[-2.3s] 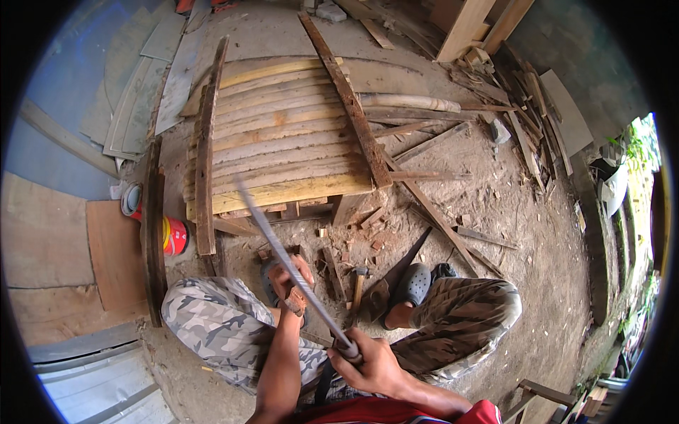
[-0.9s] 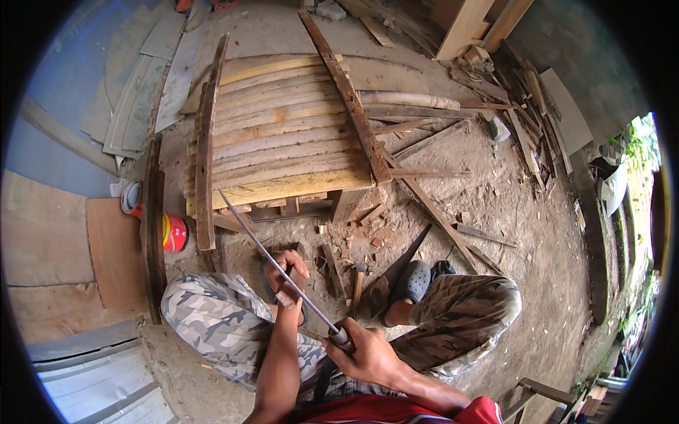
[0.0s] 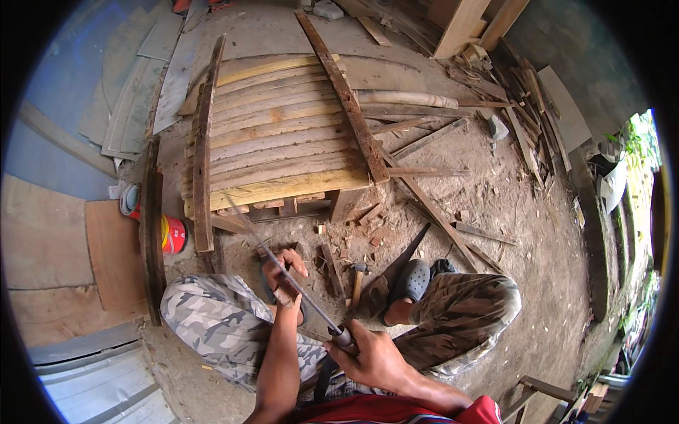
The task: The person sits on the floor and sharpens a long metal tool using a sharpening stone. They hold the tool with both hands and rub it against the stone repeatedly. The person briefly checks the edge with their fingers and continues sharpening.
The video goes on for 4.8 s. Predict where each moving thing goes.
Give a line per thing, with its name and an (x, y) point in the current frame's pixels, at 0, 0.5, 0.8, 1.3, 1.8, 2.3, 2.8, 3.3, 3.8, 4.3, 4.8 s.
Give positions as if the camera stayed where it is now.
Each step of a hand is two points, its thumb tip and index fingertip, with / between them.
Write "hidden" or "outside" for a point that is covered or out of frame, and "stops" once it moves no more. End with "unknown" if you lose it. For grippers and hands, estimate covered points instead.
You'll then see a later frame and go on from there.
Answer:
long machete: (290, 278) (339, 270) (332, 276) (314, 279) (286, 299) (315, 246) (301, 281) (307, 278) (302, 266) (282, 282) (289, 281)
short brown wooden stick: (289, 283) (264, 272) (261, 266) (253, 268) (267, 274) (299, 296) (305, 289) (297, 290) (292, 285) stops
left hand: (279, 262)/(296, 270) (250, 260)/(274, 259) (226, 262)/(250, 259) (213, 268)/(236, 262) (236, 268)/(267, 269) (284, 264)/(308, 275) (295, 267)/(312, 275) (286, 267)/(302, 275) (285, 262)/(297, 270) stops
right hand: (330, 349)/(347, 340) (351, 338)/(367, 335) (349, 340)/(365, 338) (344, 339)/(360, 336) (341, 350)/(349, 336) (344, 352)/(351, 336) (342, 354)/(352, 350) (336, 357)/(349, 350) (327, 352)/(340, 348) (327, 357)/(341, 352) (327, 359)/(341, 354)

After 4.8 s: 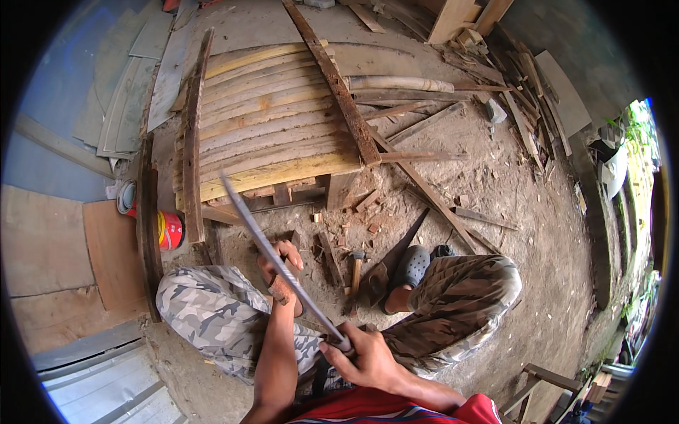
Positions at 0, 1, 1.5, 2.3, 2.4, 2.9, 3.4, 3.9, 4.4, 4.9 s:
long machete: (281, 270) (275, 272) (279, 262) (270, 264) (271, 261) (266, 253) (270, 267) (268, 272) (279, 247) (270, 269)

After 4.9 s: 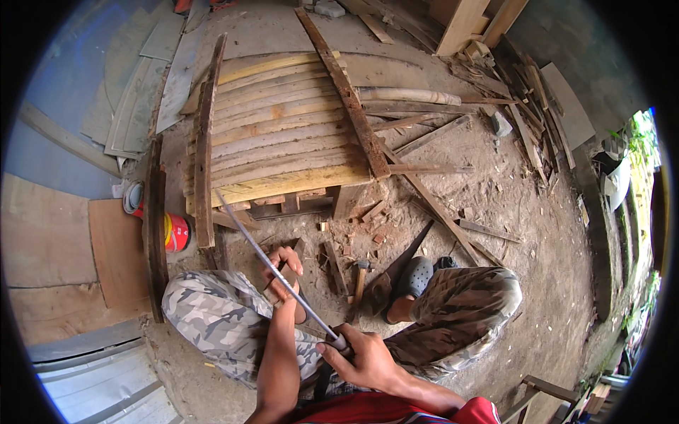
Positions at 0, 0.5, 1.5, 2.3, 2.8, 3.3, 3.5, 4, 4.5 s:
long machete: (278, 276) (280, 275) (281, 276) (281, 261) (276, 268) (273, 279) (272, 276) (274, 261) (280, 276)

